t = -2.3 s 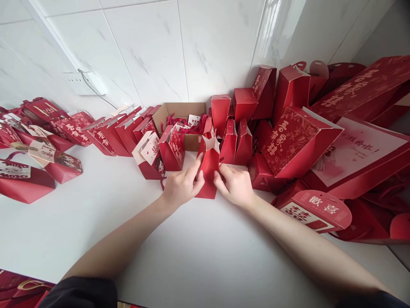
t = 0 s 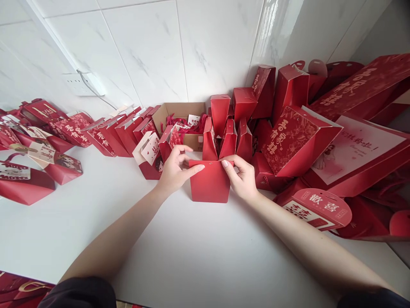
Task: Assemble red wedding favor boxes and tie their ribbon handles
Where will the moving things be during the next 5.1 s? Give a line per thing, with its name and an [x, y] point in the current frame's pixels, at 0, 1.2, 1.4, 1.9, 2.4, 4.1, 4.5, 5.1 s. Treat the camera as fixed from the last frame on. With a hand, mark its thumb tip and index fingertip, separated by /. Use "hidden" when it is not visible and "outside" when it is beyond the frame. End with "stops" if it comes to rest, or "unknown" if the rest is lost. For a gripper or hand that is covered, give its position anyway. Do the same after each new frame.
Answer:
plain red favor box: [210, 181] [209, 187] [209, 193] [208, 185] stops
white illustrated wedding card: [183, 126] [183, 126] [183, 126] [183, 126] [183, 126] hidden [183, 104] [216, 133]
left hand: [203, 167]/[198, 154] [202, 160]/[200, 170] [202, 160]/[201, 171] [206, 168]/[201, 158] [202, 168]/[200, 169] [198, 169]/[198, 170] [198, 169]/[197, 170] [197, 170]/[196, 174]
right hand: [225, 162]/[221, 165] [220, 160]/[221, 171] stops

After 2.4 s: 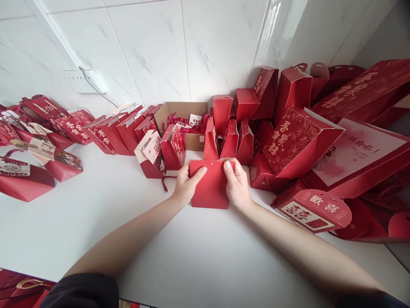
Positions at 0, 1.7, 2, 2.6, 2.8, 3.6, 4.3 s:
plain red favor box: [210, 184] [206, 180] [205, 181] [207, 183] [208, 184] [221, 197] [210, 183]
white illustrated wedding card: [183, 125] hidden [185, 102] [220, 132] [224, 135] [231, 141] [223, 145]
left hand: [204, 167]/[202, 169] [200, 168]/[200, 169] [200, 168]/[199, 170] [199, 169]/[198, 173] [200, 171]/[200, 174] [210, 190]/[211, 188] [202, 169]/[202, 169]

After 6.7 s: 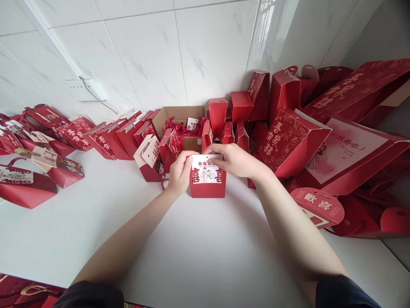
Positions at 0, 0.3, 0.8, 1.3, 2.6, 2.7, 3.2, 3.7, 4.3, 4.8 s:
plain red favor box: [208, 185] [208, 184] [208, 183] [207, 185] [203, 187] [203, 187] [203, 186] [200, 186] [200, 186] [197, 184]
white illustrated wedding card: [207, 169] [207, 167] [207, 167] [205, 170] [201, 173] [201, 173] [201, 173] [198, 172] [198, 172] [195, 168]
left hand: [193, 158]/[199, 155] [194, 156]/[198, 151] [196, 159]/[199, 150] [196, 158]/[195, 164] [193, 162]/[192, 165] [193, 163]/[193, 165] [191, 163]/[192, 164] [192, 161]/[192, 161] [192, 161]/[191, 162] [189, 155]/[187, 159]
right hand: [212, 161]/[204, 161] [213, 158]/[206, 158] [211, 151]/[216, 161] [207, 153]/[212, 159] [197, 150]/[204, 161] [197, 150]/[205, 161] [197, 149]/[204, 161] [206, 149]/[200, 154] [204, 150]/[200, 155] [200, 147]/[208, 158]

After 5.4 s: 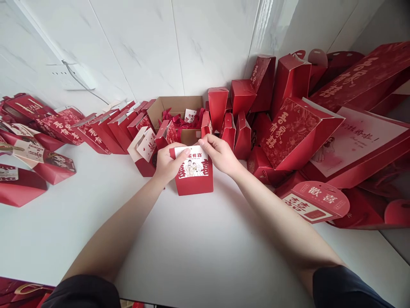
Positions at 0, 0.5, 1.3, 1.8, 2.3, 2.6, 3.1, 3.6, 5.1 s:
plain red favor box: [194, 178] [176, 163] [146, 153] [149, 155] [150, 155] [151, 156] [154, 158] [154, 158] [200, 180]
white illustrated wedding card: [192, 163] [170, 146] [134, 136] [138, 137] [140, 138] [141, 138] [145, 140] [146, 141] [198, 170]
left hand: [188, 152]/[186, 151] [161, 133]/[159, 133] [115, 120]/[112, 121] [122, 124]/[118, 122] [123, 123]/[120, 121] [125, 121]/[123, 121] [131, 124]/[129, 122] [135, 124]/[130, 125] [191, 161]/[203, 158]
right hand: [201, 139]/[204, 150] [216, 163]/[211, 164] [200, 164]/[199, 157] [195, 163]/[191, 160] [199, 164]/[195, 164] [198, 163]/[195, 166] [196, 164]/[196, 166] [197, 164]/[196, 165] [211, 160]/[207, 163]

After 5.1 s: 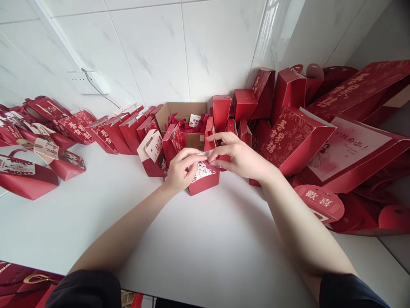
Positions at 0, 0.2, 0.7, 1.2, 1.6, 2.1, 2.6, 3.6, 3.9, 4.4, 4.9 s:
red ribbon handle with flower end: [211, 162] [211, 161] [210, 162] [217, 177] [215, 171] [212, 167] [209, 168] [199, 163] stops
left hand: [196, 162]/[207, 159] [200, 166]/[208, 163] [205, 167]/[206, 165] [204, 168]/[209, 165] [208, 171]/[208, 169] [208, 172]/[208, 170] [209, 173]/[203, 172] [200, 165]/[203, 165] [201, 164]/[203, 166] [201, 165]/[200, 165] [200, 165]/[199, 166]
right hand: [214, 162]/[210, 164] [213, 161]/[209, 165] [210, 163]/[207, 166] [212, 164]/[209, 169] [212, 167]/[209, 172] [217, 166]/[210, 171] [215, 168]/[212, 172] [205, 166]/[205, 165] stops

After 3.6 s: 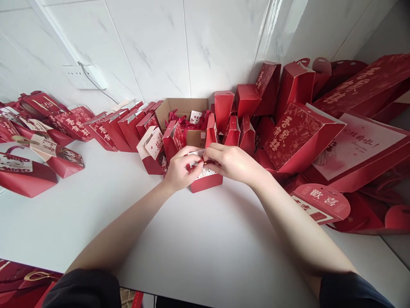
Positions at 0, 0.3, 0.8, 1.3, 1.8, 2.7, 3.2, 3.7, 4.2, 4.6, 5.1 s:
plain red favor box: [206, 179] [205, 178] [206, 178] [205, 177] [207, 177] [206, 178] [205, 178] [205, 177] [204, 171] stops
white illustrated wedding card: [205, 169] [205, 170] [206, 168] [204, 167] [206, 167] [206, 167] [205, 167] [204, 163] stops
red ribbon handle with flower end: [201, 161] [200, 161] [201, 160] [200, 160] [201, 161] [209, 206] stops
left hand: [201, 163]/[204, 163] [202, 162]/[204, 164] [203, 163]/[202, 163] [201, 162]/[200, 164] [203, 163]/[203, 163] [202, 164]/[208, 160] [202, 163]/[206, 162] [202, 161]/[207, 154] [199, 159]/[197, 141] [200, 160]/[196, 135] [192, 151]/[195, 137]
right hand: [207, 164]/[207, 163] [211, 162]/[209, 164] [212, 162]/[210, 161] [209, 161]/[209, 163] [212, 163]/[210, 165] [216, 162]/[210, 163] [211, 164]/[209, 166] [215, 172]/[212, 177] [214, 191]/[211, 197] [216, 190]/[211, 195] [219, 196]/[217, 200]

